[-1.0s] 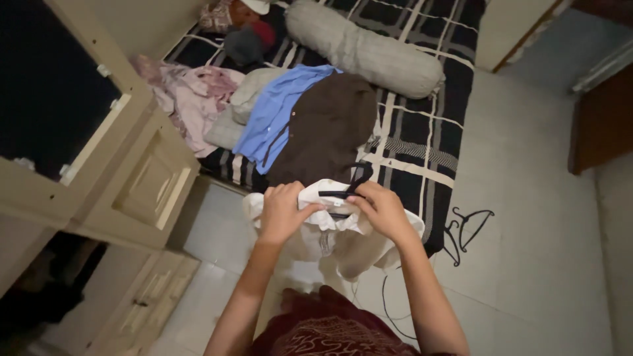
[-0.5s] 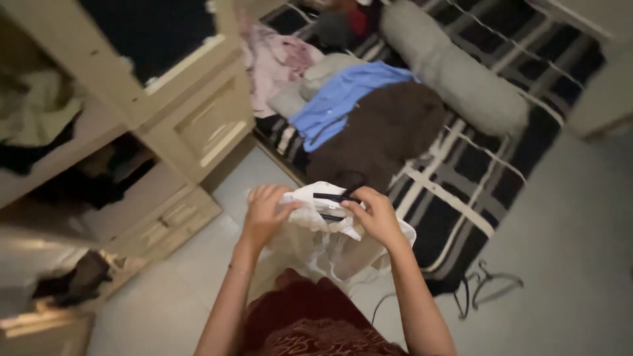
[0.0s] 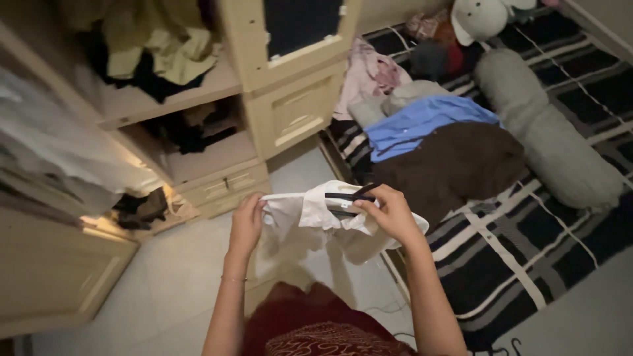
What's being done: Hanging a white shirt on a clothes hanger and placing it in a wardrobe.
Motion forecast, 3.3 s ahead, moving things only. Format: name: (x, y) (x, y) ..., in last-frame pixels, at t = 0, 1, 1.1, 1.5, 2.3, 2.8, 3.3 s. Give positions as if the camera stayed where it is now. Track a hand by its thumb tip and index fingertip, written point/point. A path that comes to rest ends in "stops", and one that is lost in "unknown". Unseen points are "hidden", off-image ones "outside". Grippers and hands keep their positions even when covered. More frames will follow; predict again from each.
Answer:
white shirt on a black hanger: (331, 220) (128, 272) (119, 273) (80, 249) (93, 157) (94, 126) (91, 82)
left hand: (263, 201)/(264, 196) (116, 248)/(107, 239) (108, 242)/(97, 232) (81, 202)/(63, 181) (87, 122)/(91, 111) (78, 82)/(87, 78) (45, 19)/(60, 13)
right hand: (357, 202)/(362, 196) (144, 256)/(136, 230) (131, 253)/(125, 229) (74, 229)/(69, 214) (69, 116)/(78, 110) (62, 61)/(69, 56) outside

